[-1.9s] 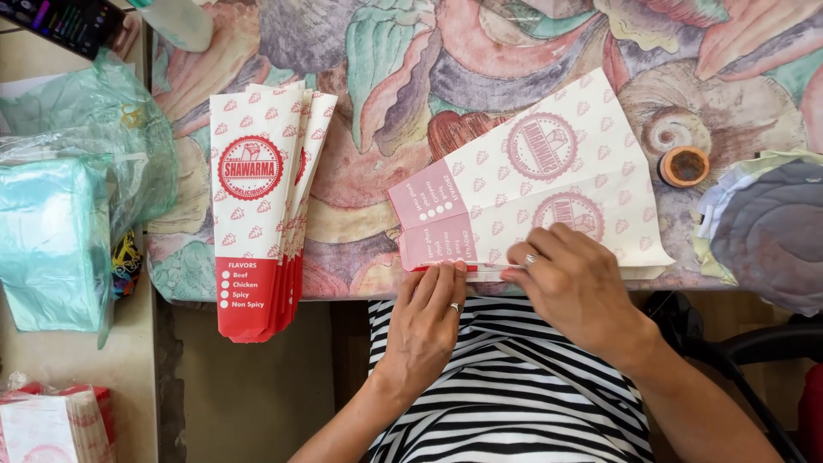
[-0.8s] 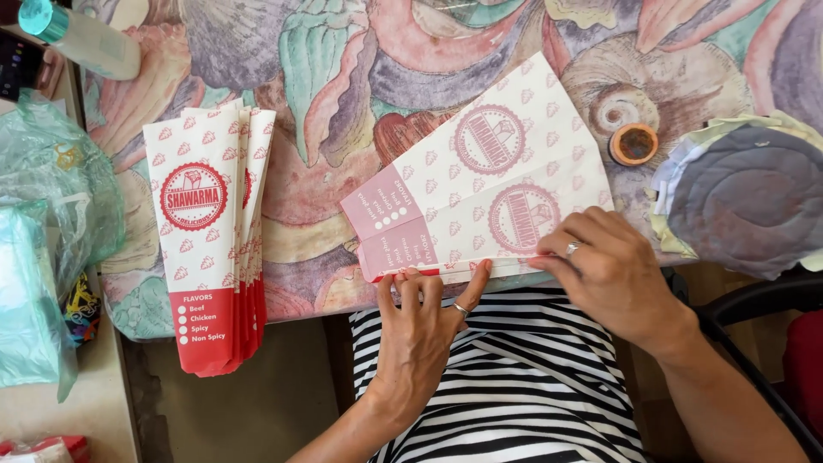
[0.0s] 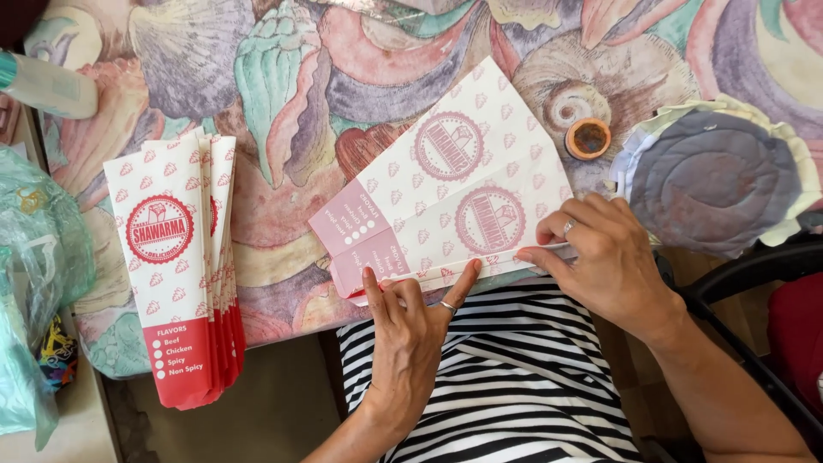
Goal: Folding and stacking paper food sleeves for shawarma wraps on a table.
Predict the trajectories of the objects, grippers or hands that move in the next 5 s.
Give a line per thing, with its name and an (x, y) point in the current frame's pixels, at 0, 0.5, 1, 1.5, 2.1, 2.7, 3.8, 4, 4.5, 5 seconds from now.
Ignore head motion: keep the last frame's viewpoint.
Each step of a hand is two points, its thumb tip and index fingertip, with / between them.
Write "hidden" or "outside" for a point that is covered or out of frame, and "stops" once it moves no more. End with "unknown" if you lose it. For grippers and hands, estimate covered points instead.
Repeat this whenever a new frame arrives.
red and white shawarma paper sleeve: (450, 195) (451, 192) (451, 197) (446, 199) (445, 196) (427, 202) stops
small orange and blue round cap: (588, 139) (588, 139) (583, 135) (578, 237) (544, 254) (418, 279) (397, 285) (331, 290) (354, 280) (288, 280)
left hand: (388, 298)/(481, 262) (383, 295)/(479, 263) (389, 301)/(478, 261) (388, 301)/(474, 261) (398, 298)/(476, 261) (396, 300)/(395, 273) (410, 293)/(401, 288) (340, 297)/(327, 294) (361, 289)/(353, 287) (346, 295)/(353, 292)
right hand: (519, 252)/(548, 244) (551, 244)/(568, 226) (556, 151)/(578, 146) (560, 259)/(577, 241) (525, 269)/(536, 259) (403, 296)/(402, 281) (460, 279)/(461, 271) (462, 278)/(463, 268) (462, 279)/(460, 270) (458, 274)/(451, 268)

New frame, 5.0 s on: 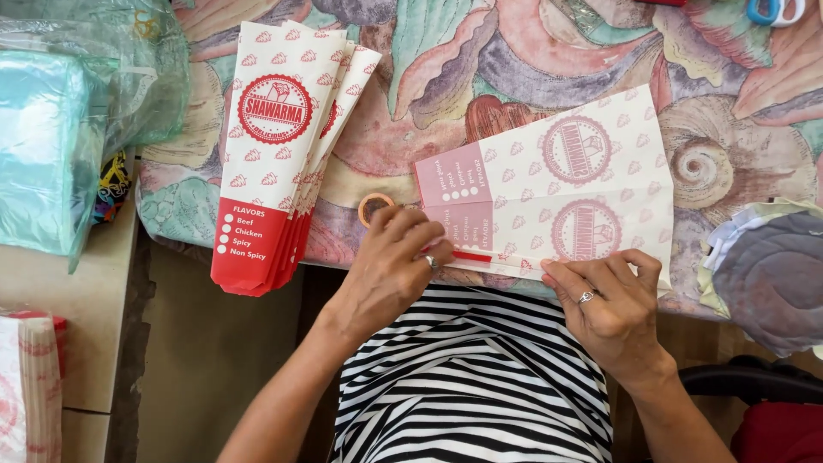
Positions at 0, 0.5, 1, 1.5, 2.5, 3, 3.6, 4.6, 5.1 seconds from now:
red and white shawarma paper sleeve: (556, 197) (556, 194) (555, 191) (553, 182) (553, 221) stops
left hand: (435, 248)/(444, 248) (442, 242)/(446, 253) (501, 287)/(498, 269) (524, 289)/(506, 242) (521, 284)/(507, 241) (475, 240)/(474, 228) (465, 233)/(474, 233) (454, 232)/(464, 241) (469, 255)/(509, 239)
right hand: (545, 270)/(545, 262) (547, 262)/(551, 266) (545, 258)/(548, 264) (529, 259)/(535, 253) (528, 243)/(531, 241) (532, 244)/(527, 246) (631, 275)/(629, 275) (632, 279)/(631, 272) (618, 284)/(600, 266)

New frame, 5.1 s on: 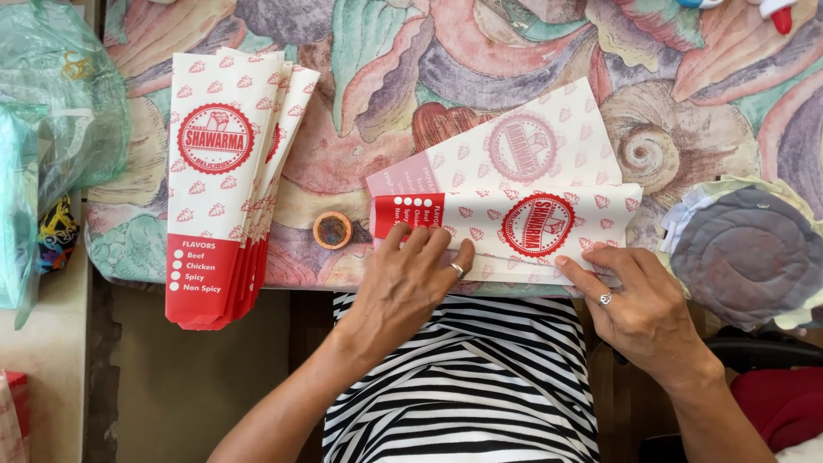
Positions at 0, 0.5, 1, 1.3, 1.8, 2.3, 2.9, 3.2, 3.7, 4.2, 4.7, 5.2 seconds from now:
red and white shawarma paper sleeve: (508, 225) (506, 226) (509, 218) (510, 226) (495, 222) (497, 219) (505, 215) (505, 220) (509, 222) (511, 221) (501, 212) (214, 179)
small orange and blue round cap: (332, 230) (332, 230) (332, 230) (324, 228) (429, 202) (545, 187) (372, 198) (606, 175) (411, 203) (587, 265) (656, 260) (661, 248)
left hand: (429, 263)/(466, 243) (460, 278)/(461, 255) (492, 293)/(496, 269) (479, 273)/(493, 247) (471, 271)/(511, 253) (465, 273)/(512, 248) (460, 284)/(503, 267) (457, 278)/(520, 249) (449, 294)/(516, 259) (478, 274)/(527, 246) (477, 241)/(530, 233) (156, 206)/(170, 206)
right hand: (579, 276)/(558, 260) (589, 273)/(556, 263) (448, 234)/(434, 223) (325, 243)/(318, 248) (420, 212)/(410, 199) (542, 206)/(534, 191) (372, 224)/(361, 210) (605, 192)/(605, 171) (408, 222)/(405, 212) (572, 277)/(578, 255) (641, 260)/(660, 245) (642, 240)/(662, 238)

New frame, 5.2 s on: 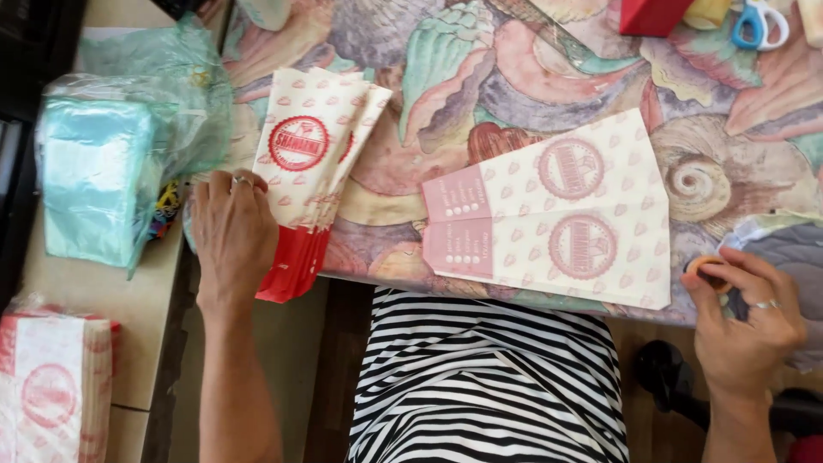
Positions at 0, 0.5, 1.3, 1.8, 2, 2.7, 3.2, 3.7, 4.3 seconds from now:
left hand: (248, 190)/(257, 192) (325, 230)/(278, 199) (490, 282)/(480, 260) (486, 271)/(484, 265) (486, 263)/(482, 263) (451, 266)/(444, 264) (450, 255)/(439, 259) (452, 256)/(436, 260) (468, 281)/(477, 273)
right hand: (687, 265)/(709, 264) (594, 300)/(600, 281) (596, 284)/(596, 280) (593, 281)/(597, 279) (560, 290)/(563, 273) (499, 270)/(500, 272) (502, 260)/(505, 266) (502, 263)/(507, 266) (518, 266)/(530, 272)

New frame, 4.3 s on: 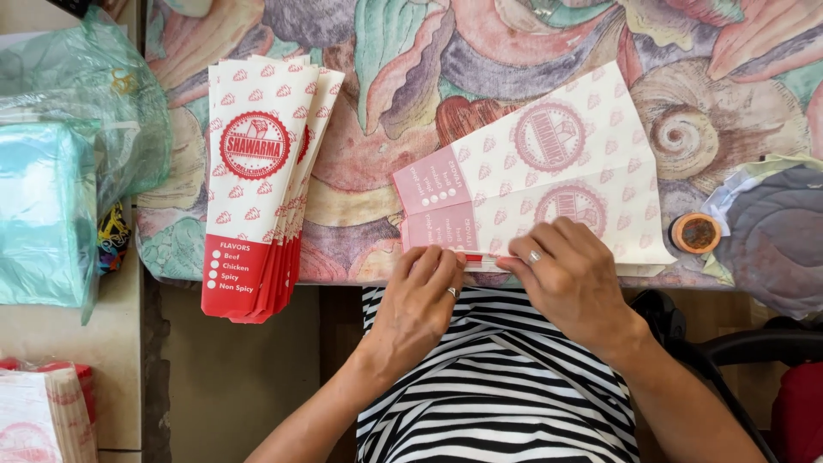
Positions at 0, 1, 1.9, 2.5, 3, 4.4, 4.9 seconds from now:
small orange and blue round cap: (694, 233) (694, 233) (694, 233) (731, 242) (729, 252) (700, 274) (583, 266)
left hand: (453, 274)/(462, 265) (490, 317)/(522, 259) (459, 278)/(540, 256) (450, 280)/(543, 256) (448, 280)/(539, 258) (454, 282)/(537, 257) (461, 284)/(538, 258)
right hand: (503, 253)/(517, 258) (577, 255)/(593, 255) (606, 257)/(624, 257) (694, 244)/(674, 236) (721, 257)/(754, 232) (677, 286)/(728, 253) (569, 278)/(558, 257)

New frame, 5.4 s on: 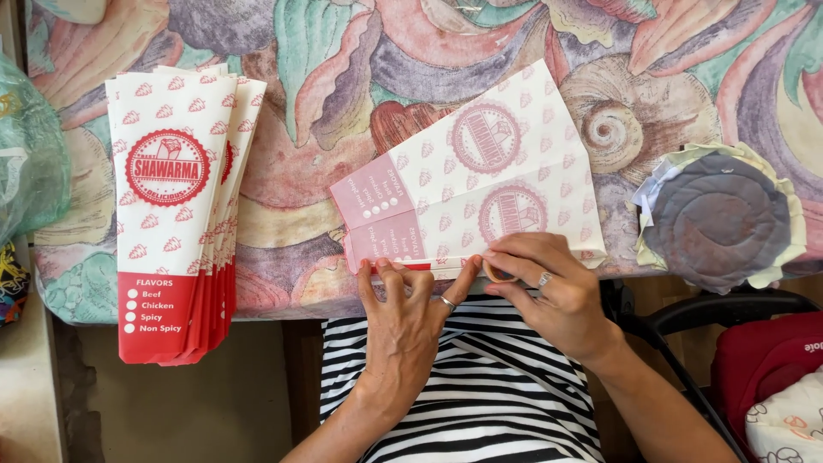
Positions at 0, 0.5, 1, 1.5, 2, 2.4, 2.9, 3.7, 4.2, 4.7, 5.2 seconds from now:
small orange and blue round cap: (502, 268) (575, 260) (451, 268) (411, 265) (430, 262) (327, 265) (310, 247) (297, 253) stops
left hand: (414, 294)/(478, 262) (402, 297)/(480, 260) (419, 293)/(427, 264) (410, 290)/(427, 264) (459, 277)/(447, 262) (344, 272)/(336, 264) (327, 254)/(321, 247) (373, 276)/(370, 290) (426, 288)/(429, 281) (444, 296)/(424, 277) (456, 291)/(428, 247)
right hand: (482, 285)/(490, 256) (554, 270)/(567, 254) (430, 286)/(431, 256) (410, 257)/(390, 232) (468, 274)/(468, 264) (469, 269)/(471, 261) (471, 275)/(472, 265) (468, 270)/(476, 264) (469, 257)/(476, 260) (460, 245)/(466, 260) (453, 221)/(471, 220)

